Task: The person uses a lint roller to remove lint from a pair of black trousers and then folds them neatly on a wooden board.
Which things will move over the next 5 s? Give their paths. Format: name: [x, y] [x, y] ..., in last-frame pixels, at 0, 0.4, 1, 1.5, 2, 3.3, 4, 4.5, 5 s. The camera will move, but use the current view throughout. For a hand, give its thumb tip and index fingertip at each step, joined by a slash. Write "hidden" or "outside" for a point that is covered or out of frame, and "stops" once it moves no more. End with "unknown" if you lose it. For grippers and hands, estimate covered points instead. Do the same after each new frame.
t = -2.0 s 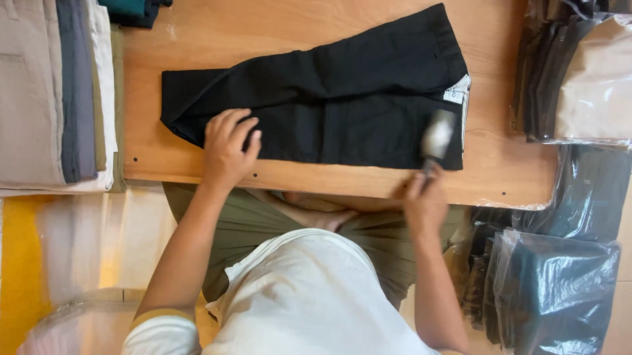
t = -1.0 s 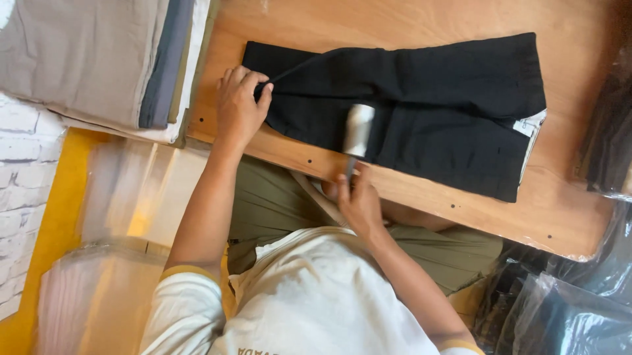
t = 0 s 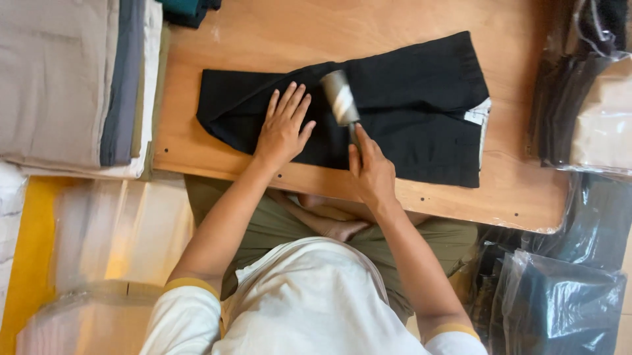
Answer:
lint roller: [344, 106] [460, 78] [455, 84] [309, 103] [370, 90] [476, 173] [293, 154] [505, 60] [484, 41]
black trousers: [355, 113] [355, 113] [355, 113] [355, 113] [355, 113] [355, 113] [355, 113] [355, 113] [343, 116]
left hand: [312, 120]/[309, 96] [315, 122]/[308, 99] [316, 121]/[309, 98] [299, 113]/[291, 90] [300, 111]/[287, 90] [304, 111]/[298, 99] [257, 99]/[250, 84] [231, 109]/[229, 101] [224, 111]/[225, 107]
right hand: [352, 148]/[357, 125] [456, 113]/[463, 95] [450, 122]/[461, 104] [321, 144]/[324, 118] [368, 131]/[378, 108] [460, 203]/[476, 193] [317, 195]/[316, 174] [467, 100]/[481, 112] [465, 83]/[479, 85]

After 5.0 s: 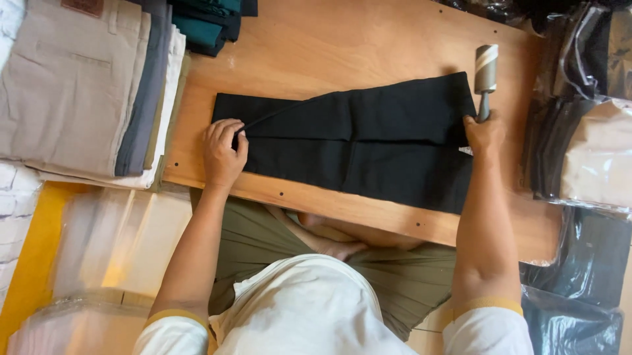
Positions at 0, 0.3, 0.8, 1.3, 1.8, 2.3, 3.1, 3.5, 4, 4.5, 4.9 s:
lint roller: [485, 80] [519, 67] [557, 127] [508, 154] [340, 167] [497, 180] [352, 131] [318, 119] [358, 100] [356, 104] [355, 105]
left hand: [242, 131]/[244, 128] [240, 131]/[240, 122] [228, 143]/[228, 135] [219, 158]/[226, 152] [266, 140]/[253, 120] [259, 137]/[245, 116] [222, 124]/[220, 109] [198, 126]/[208, 105] [224, 122]/[215, 111] [281, 137]/[273, 138] [283, 132]/[280, 99]
right hand: [467, 117]/[479, 119] [482, 117]/[492, 112] [521, 145]/[510, 154] [475, 177]/[485, 187] [348, 208]/[353, 188] [481, 202]/[494, 197] [347, 174]/[353, 150] [324, 161]/[328, 137] [357, 140]/[367, 123] [357, 142]/[365, 131] [357, 141]/[365, 132]

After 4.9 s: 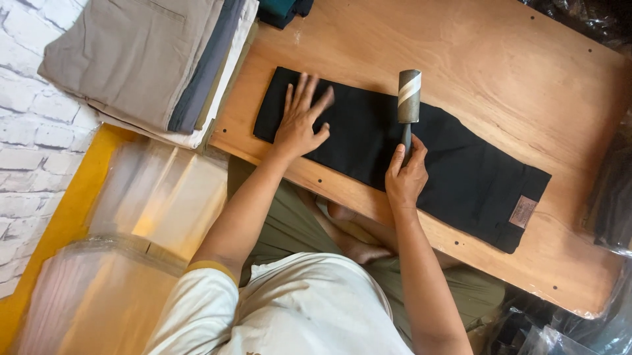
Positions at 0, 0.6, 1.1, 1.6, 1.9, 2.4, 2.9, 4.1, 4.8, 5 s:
lint roller: [408, 108] [410, 108] [409, 105] [403, 107] [402, 107] [325, 135] [446, 177] [466, 197] [299, 132] [332, 130]
left hand: [327, 123]/[333, 90] [297, 57]/[285, 29] [279, 85]/[272, 68] [268, 91]/[275, 77] [272, 90]/[277, 75] [270, 89]/[278, 74] [268, 88]/[276, 74] [263, 88]/[271, 74] [253, 78]/[257, 68] [256, 75]/[257, 68]
right hand: [402, 146]/[412, 138] [403, 147]/[416, 137] [403, 144]/[414, 134] [398, 148]/[411, 133] [398, 146]/[410, 132] [333, 180]/[338, 159] [428, 220]/[441, 205] [436, 234]/[458, 224] [308, 176]/[310, 152] [339, 182]/[343, 156]

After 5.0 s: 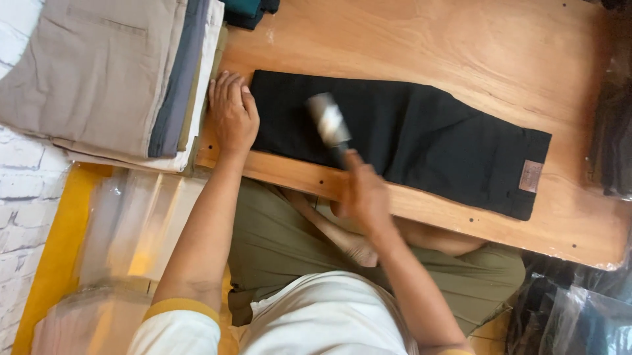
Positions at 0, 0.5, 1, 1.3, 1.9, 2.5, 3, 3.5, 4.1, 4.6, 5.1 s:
lint roller: [333, 129] [512, 154] [549, 155] [586, 148] [573, 123] [560, 114] [583, 112] outside [626, 167] [561, 149] [586, 156]
black trousers: [398, 133] [398, 133] [398, 133] [398, 133] [398, 133] [391, 138] [399, 137] [436, 88] [392, 151] [383, 155] [393, 154]
left hand: [246, 86]/[245, 78] [257, 86]/[250, 82] [261, 86]/[254, 84] [258, 89]/[254, 85] [260, 88]/[253, 85] [251, 95]/[249, 95] [254, 90]/[253, 85] [233, 59]/[236, 45] [234, 107]/[234, 106] [244, 103]/[238, 106] [293, 101]/[278, 104]
right hand: [349, 180]/[348, 154] [487, 190]/[506, 177] [518, 189]/[541, 180] [546, 176]/[561, 173] [538, 152]/[546, 161] [534, 156]/[543, 156] [547, 159]/[560, 152] [631, 171]/outside [552, 205]/[572, 197] [522, 179]/[533, 186] [539, 169]/[537, 185]

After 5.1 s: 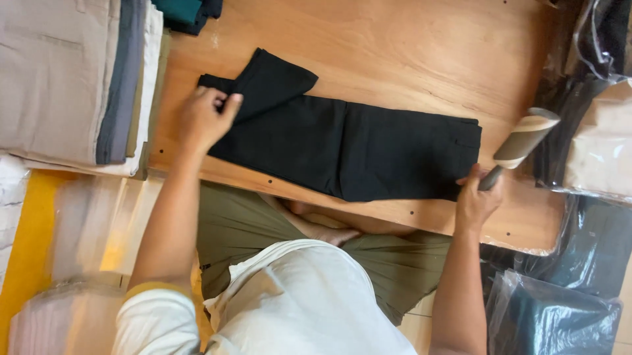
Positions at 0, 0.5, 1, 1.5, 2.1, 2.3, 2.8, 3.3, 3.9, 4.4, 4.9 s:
lint roller: [516, 149] [473, 153] [478, 149] [408, 157] [445, 181] [487, 188] [395, 168] [315, 151] [279, 115] [374, 111] [389, 163]
left hand: [235, 100]/[222, 102] [254, 111]/[243, 105] [294, 157]/[292, 141] [310, 147]/[299, 118] [310, 148]/[300, 117] [311, 147]/[301, 117] [306, 150]/[300, 123] [213, 127]/[199, 110] [193, 130]/[193, 109] [200, 126]/[193, 112] [205, 124]/[196, 111]
right hand: [476, 161]/[474, 177] [452, 163]/[451, 173] [456, 162]/[457, 174] [414, 197]/[419, 179] [438, 212]/[445, 200] [472, 217]/[482, 208] [397, 210]/[403, 188] [320, 194]/[323, 172] [288, 157]/[289, 138] [366, 145]/[377, 128] [381, 202]/[388, 182]

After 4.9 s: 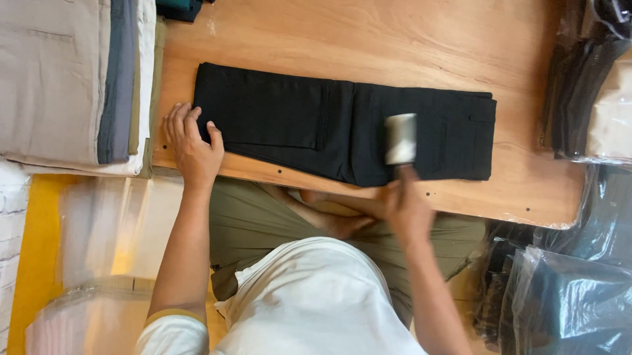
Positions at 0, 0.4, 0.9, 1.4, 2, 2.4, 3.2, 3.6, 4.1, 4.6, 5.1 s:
lint roller: [401, 149] [398, 130] [373, 127] [392, 117] [358, 107] [278, 116] [417, 117] [411, 115] [334, 89] [437, 55] [541, 80]
black trousers: [349, 132] [349, 132] [349, 132] [349, 132] [349, 132] [349, 132] [349, 132] [347, 132] [378, 134] [390, 127] [411, 129]
left hand: [210, 121]/[200, 109] [210, 121]/[201, 108] [210, 121]/[202, 109] [209, 120]/[201, 108] [206, 119]/[200, 108] [197, 121]/[197, 109] [210, 120]/[187, 105] [203, 114]/[191, 108] [295, 130]/[292, 122] [361, 188]/[369, 173] [388, 179]/[376, 175]
right hand: [395, 190]/[401, 169] [398, 171]/[407, 153] [395, 148]/[399, 140] [409, 140]/[414, 132] [374, 139]/[379, 123] [302, 145]/[302, 128] [399, 150]/[401, 149] [391, 145]/[390, 151] [303, 138]/[317, 143] [383, 115]/[400, 118] [485, 136]/[499, 136]

